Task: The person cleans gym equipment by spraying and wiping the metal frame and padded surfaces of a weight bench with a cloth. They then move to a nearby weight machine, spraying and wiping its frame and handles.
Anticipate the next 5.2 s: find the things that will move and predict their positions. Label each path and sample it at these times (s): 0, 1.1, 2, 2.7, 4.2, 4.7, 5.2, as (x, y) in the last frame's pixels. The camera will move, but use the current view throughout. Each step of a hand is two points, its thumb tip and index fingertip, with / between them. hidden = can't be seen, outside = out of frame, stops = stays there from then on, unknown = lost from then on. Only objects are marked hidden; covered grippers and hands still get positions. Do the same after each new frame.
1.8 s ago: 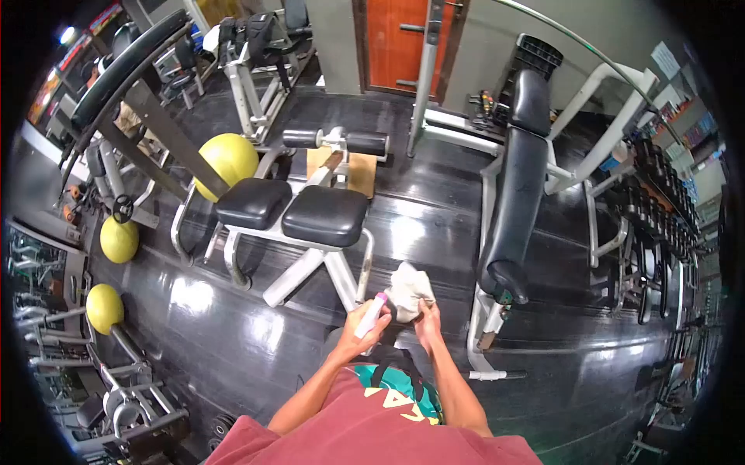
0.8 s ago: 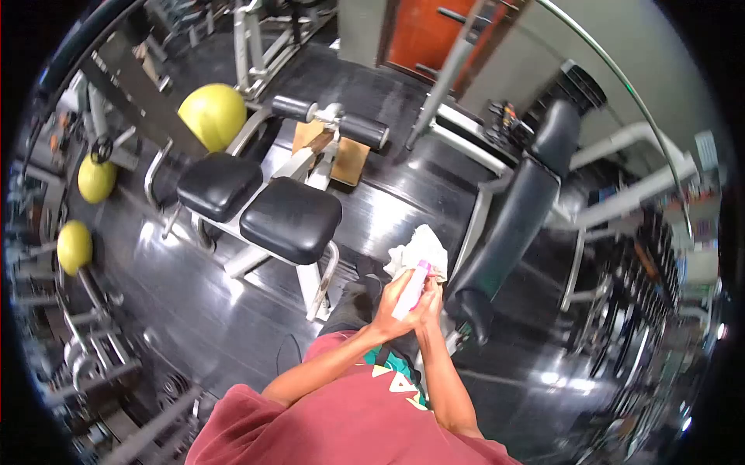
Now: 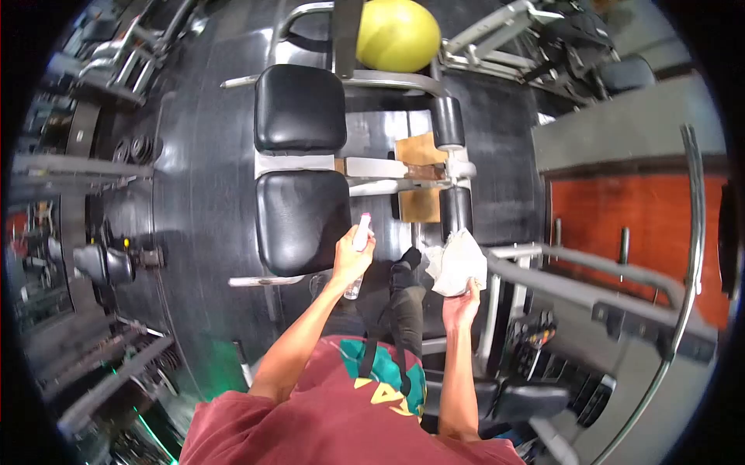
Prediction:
spray bottle with pink nozzle: (360, 242) (364, 202) (364, 201) (365, 199) (375, 205) (375, 204) (367, 201)
white cleaning cloth: (456, 263) (418, 153) (381, 159) (405, 163) (346, 156) (366, 155) (385, 151)
left hand: (373, 238)/(369, 238) (376, 198)/(373, 196) (380, 201)/(379, 196) (379, 200)/(378, 194) (384, 205)/(384, 197) (383, 204)/(383, 197) (379, 202)/(378, 195)
right hand: (474, 279)/(470, 265) (416, 165)/(420, 153) (391, 183)/(377, 169) (404, 183)/(397, 167) (358, 157)/(341, 155) (380, 157)/(364, 157) (395, 161)/(381, 156)

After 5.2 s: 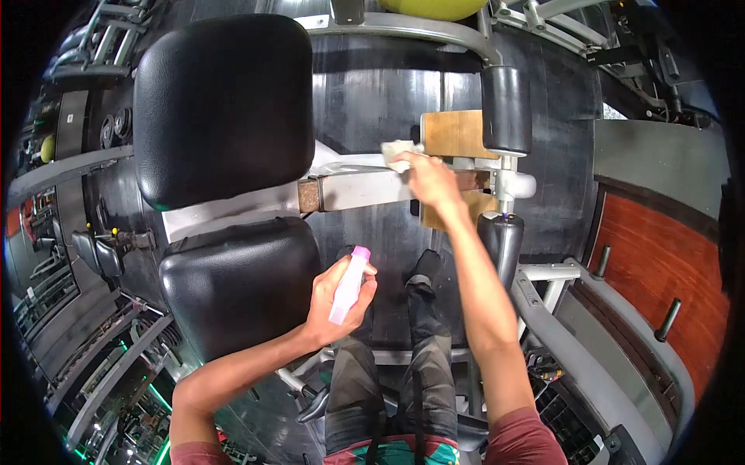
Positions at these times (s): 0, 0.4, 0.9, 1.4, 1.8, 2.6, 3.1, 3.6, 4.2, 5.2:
spray bottle with pink nozzle: (349, 285) (341, 282) (358, 294) (367, 313) (368, 321) (371, 320) (371, 319) (368, 310) (368, 305) (364, 301)
white cleaning cloth: (400, 155) (396, 160) (421, 184) (407, 205) (376, 212) (412, 207) (333, 221) (327, 220) (339, 222) (429, 206)
left hand: (372, 286)/(371, 275) (367, 279)/(365, 272) (377, 291)/(378, 283) (389, 311)/(390, 305) (391, 321)/(391, 312) (390, 316)/(392, 310) (389, 317)/(392, 311) (388, 306)/(387, 300) (386, 308)/(387, 299) (383, 300)/(384, 292)
right hand: (416, 175)/(393, 163) (412, 199)/(393, 176) (412, 234)/(409, 209) (413, 202)/(416, 194) (378, 215)/(372, 203) (424, 205)/(422, 195) (350, 221)/(343, 215) (344, 225)/(335, 222) (357, 224)/(346, 217) (433, 208)/(429, 196)

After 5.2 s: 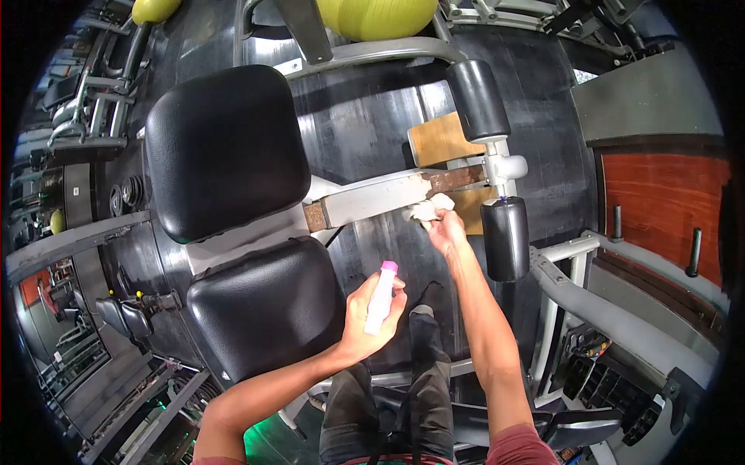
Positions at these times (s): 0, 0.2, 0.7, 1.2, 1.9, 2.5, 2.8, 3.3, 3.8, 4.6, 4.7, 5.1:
spray bottle with pink nozzle: (381, 298) (380, 298) (378, 300) (376, 298) (375, 294) (380, 297) (365, 292) (366, 291) (404, 298) (470, 278) stops
white cleaning cloth: (430, 208) (380, 227) (408, 170) (336, 195) (400, 180) (413, 174) (344, 180) (395, 188) (441, 233) (518, 338) (521, 333) (552, 217)
left hand: (399, 294)/(397, 285) (401, 298)/(398, 287) (399, 298)/(396, 289) (396, 294)/(393, 285) (395, 291)/(391, 282) (400, 291)/(397, 285) (388, 285)/(384, 279) (388, 285)/(385, 278) (423, 300)/(421, 295) (476, 288)/(477, 283) stops
right hand: (434, 209)/(428, 199) (390, 229)/(378, 222) (402, 223)/(401, 191) (363, 234)/(341, 212) (419, 221)/(398, 194) (413, 210)/(399, 183) (371, 220)/(345, 200) (408, 231)/(389, 207) (438, 258)/(442, 237) (524, 360)/(527, 347) (528, 353)/(531, 341) (525, 250)/(534, 226)

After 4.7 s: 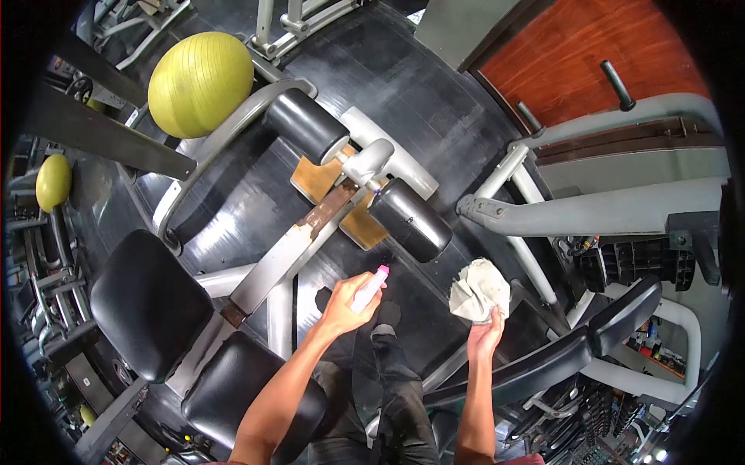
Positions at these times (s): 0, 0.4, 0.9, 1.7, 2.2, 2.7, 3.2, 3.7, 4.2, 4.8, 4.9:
white cleaning cloth: (478, 292) (423, 177) (479, 257) (409, 193) (458, 192) (452, 218) (447, 219) (379, 196) (432, 246) (420, 187) (400, 198)
left hand: (381, 293)/(381, 288) (381, 292)/(383, 283) (375, 285)/(375, 276) (378, 293)/(370, 267) (376, 290)/(376, 270) (372, 286)/(369, 271) (373, 291)/(374, 280) (367, 286)/(369, 274) stops
right hand: (497, 306)/(495, 292) (420, 224)/(410, 199) (485, 265)/(485, 246) (424, 231)/(407, 208) (462, 225)/(464, 198) (464, 246)/(453, 223) (447, 255)/(444, 227) (383, 221)/(371, 201) (451, 283)/(434, 268) (421, 223)/(406, 206) (402, 227)/(388, 208)

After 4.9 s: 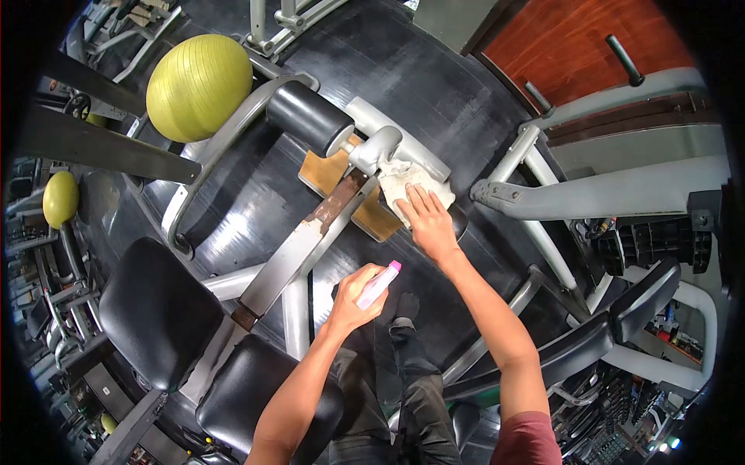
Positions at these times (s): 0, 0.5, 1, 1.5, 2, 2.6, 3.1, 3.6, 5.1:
spray bottle with pink nozzle: (378, 285) (378, 286) (377, 287) (375, 285) (379, 288) (368, 256) (371, 254) (378, 263) (373, 259)
white cleaning cloth: (411, 186) (416, 193) (479, 197) (447, 207) (406, 166) (462, 197) (463, 223) (513, 216) (450, 210)
left hand: (383, 281)/(386, 273) (383, 282)/(388, 274) (385, 282)/(389, 275) (384, 280)/(386, 275) (392, 286)/(391, 279) (383, 257)/(379, 258) (385, 255)/(382, 254) (394, 261)/(392, 255) (387, 256)/(384, 253)
right hand: (415, 217)/(399, 197) (423, 226)/(408, 204) (478, 209)/(486, 187) (467, 249)/(446, 226) (420, 204)/(397, 181) (466, 222)/(468, 199) (459, 257)/(463, 230) (521, 233)/(532, 219) (469, 245)/(451, 224)

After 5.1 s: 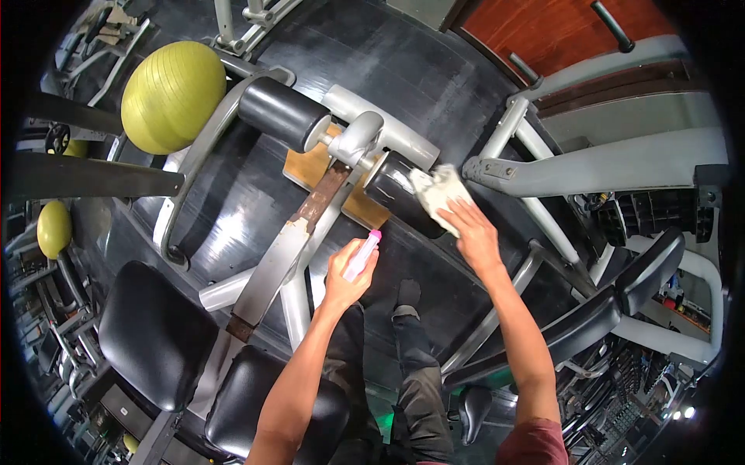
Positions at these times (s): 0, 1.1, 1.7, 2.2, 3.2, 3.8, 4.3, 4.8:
white cleaning cloth: (440, 195) (473, 183) (444, 213) (392, 175) (429, 182) (453, 187) (416, 147) (476, 233)
right hand: (464, 230)/(442, 210) (481, 211)/(477, 189) (442, 254)/(443, 228) (400, 217)/(383, 201) (446, 228)/(430, 204) (455, 219)/(456, 192) (414, 202)/(397, 166) (482, 258)/(478, 235)

